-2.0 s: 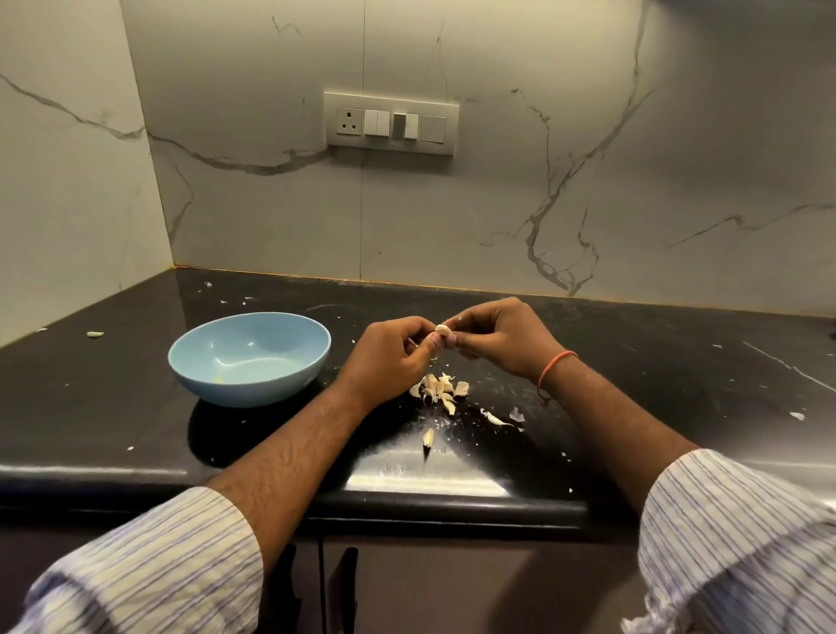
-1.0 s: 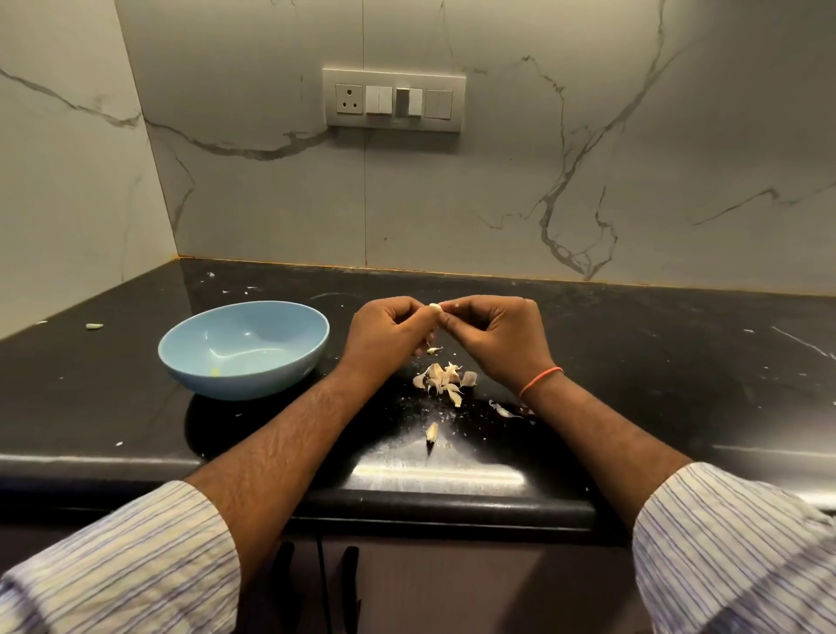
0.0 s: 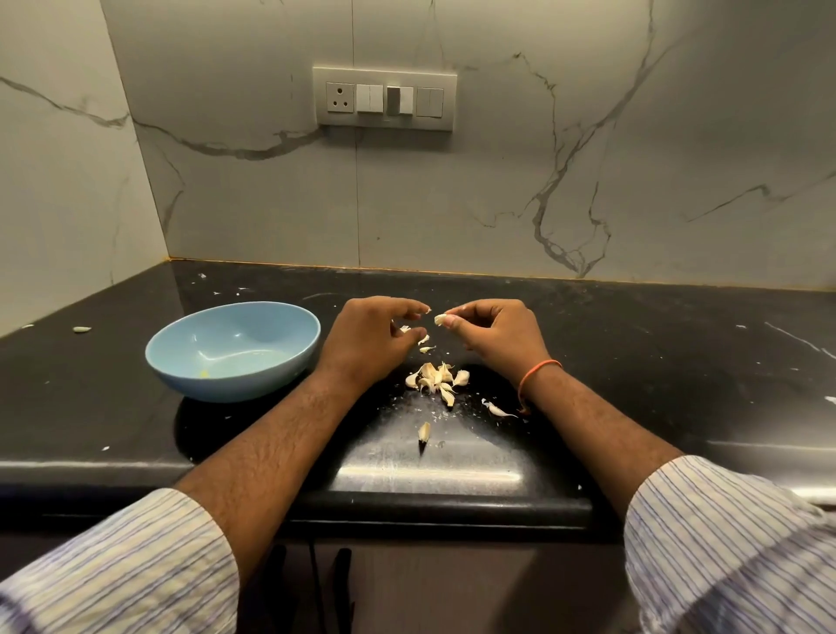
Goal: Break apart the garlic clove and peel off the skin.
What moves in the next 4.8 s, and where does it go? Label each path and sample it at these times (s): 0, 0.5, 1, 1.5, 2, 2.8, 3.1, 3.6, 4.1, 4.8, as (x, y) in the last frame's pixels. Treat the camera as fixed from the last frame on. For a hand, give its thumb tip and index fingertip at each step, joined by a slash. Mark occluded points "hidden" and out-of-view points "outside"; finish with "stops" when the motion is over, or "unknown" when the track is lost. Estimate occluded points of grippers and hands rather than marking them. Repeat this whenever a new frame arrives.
small garlic clove: (440, 319) (437, 321) (437, 318) (442, 323) (434, 309) (431, 318) (432, 311) (451, 304) (441, 315) (435, 321)
left hand: (423, 329)/(425, 302) (426, 323)/(429, 313) (431, 325)/(430, 323) (420, 317)/(427, 304) (425, 307)/(431, 303) (419, 306)/(427, 305) (416, 306)/(421, 304) (426, 311)/(428, 303) (432, 314)/(433, 311) (429, 322)/(428, 320)
right hand: (442, 319)/(446, 318) (437, 329)/(439, 319) (440, 320)/(441, 314) (445, 318)/(441, 307) (442, 311)/(438, 320) (432, 329)/(428, 324) (439, 327)/(437, 304) (448, 313)/(452, 306) (438, 326)/(449, 314) (439, 326)/(443, 313)

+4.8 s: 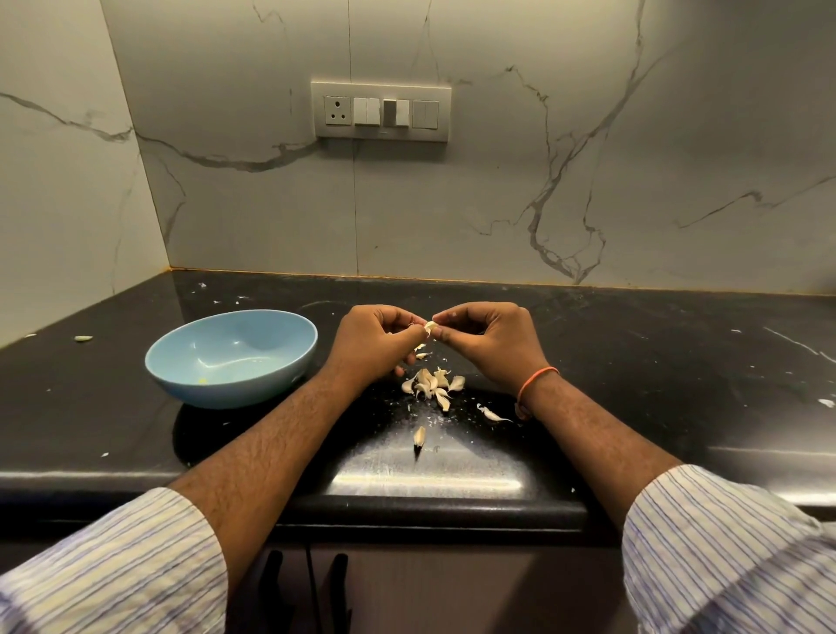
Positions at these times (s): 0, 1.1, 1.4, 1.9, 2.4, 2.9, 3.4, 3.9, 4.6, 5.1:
right hand: (434, 333)/(438, 319) (439, 340)/(433, 331) (440, 332)/(438, 324) (440, 331)/(442, 328) (440, 322)/(441, 324) (445, 322)/(436, 324) (442, 323)/(442, 318) (443, 317)/(439, 327) stops

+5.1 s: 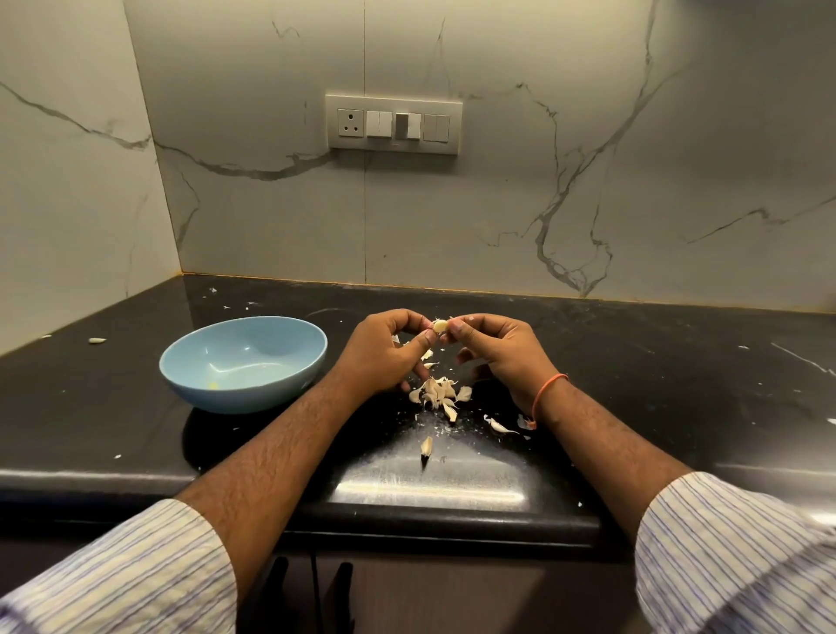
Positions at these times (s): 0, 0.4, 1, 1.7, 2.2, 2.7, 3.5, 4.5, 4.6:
left hand: (434, 337)/(431, 332) (433, 336)/(430, 334) (427, 341)/(416, 337) (436, 346)/(444, 328) (439, 337)/(441, 341) (435, 324)/(442, 345) (431, 331)/(424, 348) (429, 323)/(434, 326) (430, 322)/(433, 324)
right hand: (454, 324)/(449, 329) (448, 332)/(443, 336) (455, 322)/(457, 341) (454, 323)/(452, 346) (446, 334)/(443, 348) (450, 329)/(442, 348) (444, 335)/(446, 356) (449, 328)/(447, 347) (448, 328)/(447, 347)

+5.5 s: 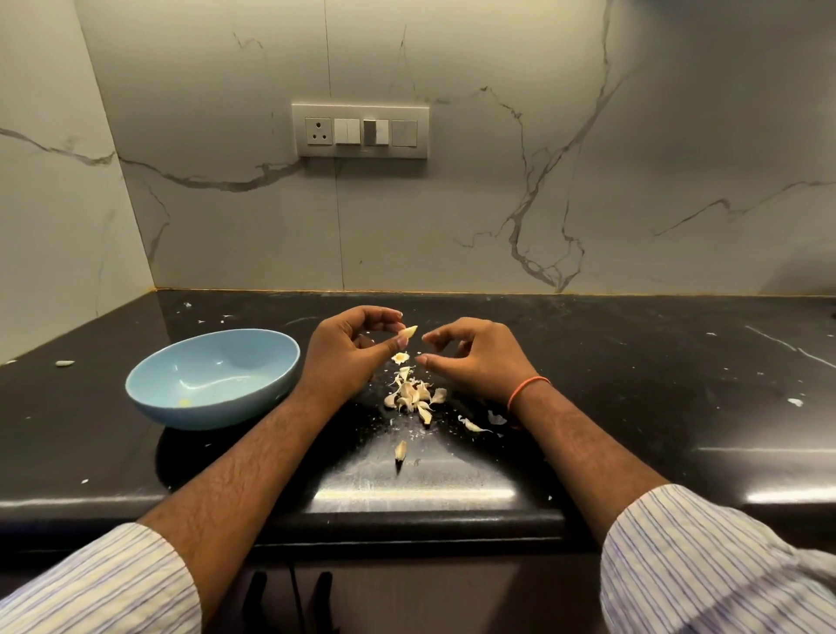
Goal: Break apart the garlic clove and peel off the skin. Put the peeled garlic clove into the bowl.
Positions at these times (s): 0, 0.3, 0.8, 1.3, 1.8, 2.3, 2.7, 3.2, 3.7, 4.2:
small garlic clove: (408, 333) (417, 325) (405, 317) (389, 314) (250, 340) hidden hidden hidden hidden hidden
small garlic clove: (439, 395) (439, 395) (439, 395) (439, 395) (439, 395) (439, 395) (440, 394) (413, 370) (415, 365) (408, 365)
left hand: (404, 340)/(396, 319) (411, 334)/(405, 311) (405, 320)/(405, 309) (353, 302)/(359, 297) (240, 329)/(241, 321) (277, 327)/(324, 307) (408, 379)/(423, 369) (404, 373)/(406, 364) (403, 374)/(411, 365) (400, 361)/(404, 369)
right hand: (419, 360)/(423, 340) (431, 329)/(428, 320) (413, 326)/(414, 304) (390, 320)/(392, 294) (258, 341)/(262, 334) (388, 331)/(358, 344) (440, 396)/(433, 380) (414, 374)/(416, 364) (414, 380)/(416, 335) (409, 379)/(412, 361)

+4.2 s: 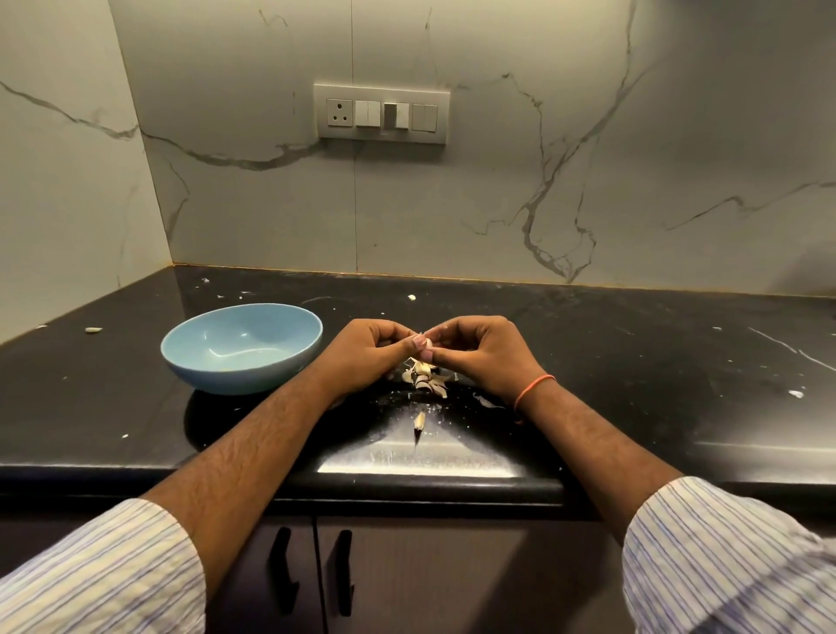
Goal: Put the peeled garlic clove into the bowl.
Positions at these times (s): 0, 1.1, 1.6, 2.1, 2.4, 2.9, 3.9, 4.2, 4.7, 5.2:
small garlic clove: (425, 344) (438, 347) (457, 333) (420, 338) (420, 335) (458, 347) (416, 326) (419, 323) (426, 322) (421, 328)
left hand: (418, 339)/(422, 347) (419, 343)/(417, 352) (410, 334)/(413, 337) (427, 351)/(430, 324) (416, 339)/(419, 320) (418, 349)/(426, 335) (411, 332)/(409, 332) (415, 337)/(414, 339) (405, 330)/(411, 316) (417, 331)/(413, 327)
right hand: (426, 356)/(429, 340) (440, 347)/(439, 345) (463, 333)/(462, 340) (426, 340)/(424, 335) (428, 341)/(423, 334) (463, 345)/(463, 348) (420, 341)/(421, 324) (426, 336)/(426, 320) (433, 326)/(431, 318) (427, 331)/(429, 326)

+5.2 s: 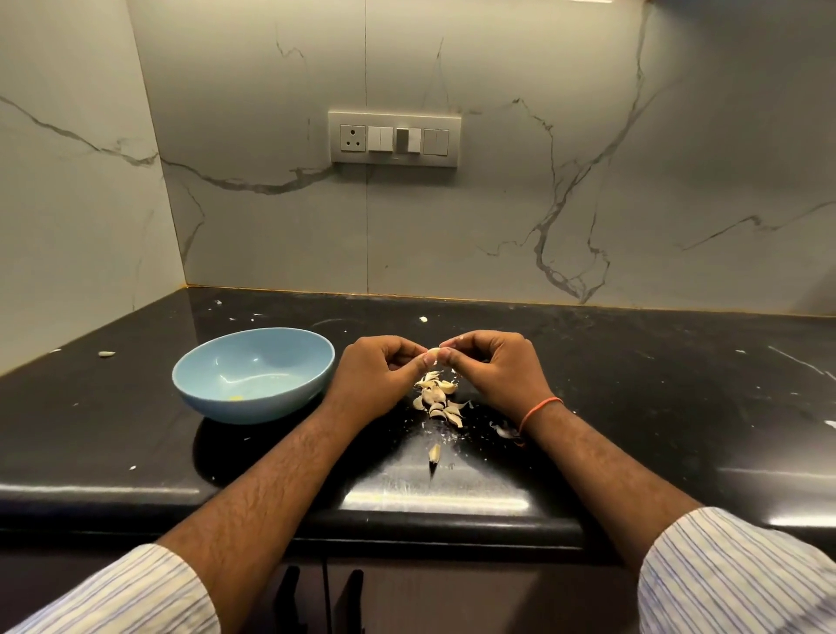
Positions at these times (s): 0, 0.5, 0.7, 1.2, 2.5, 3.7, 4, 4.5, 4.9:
left hand: (432, 357)/(426, 353) (427, 360)/(431, 366) (426, 366)/(430, 374) (419, 354)/(422, 360) (429, 366)/(432, 365) (439, 371)/(437, 353) (441, 371)/(433, 354) (439, 359)/(438, 345) (429, 352)/(431, 353)

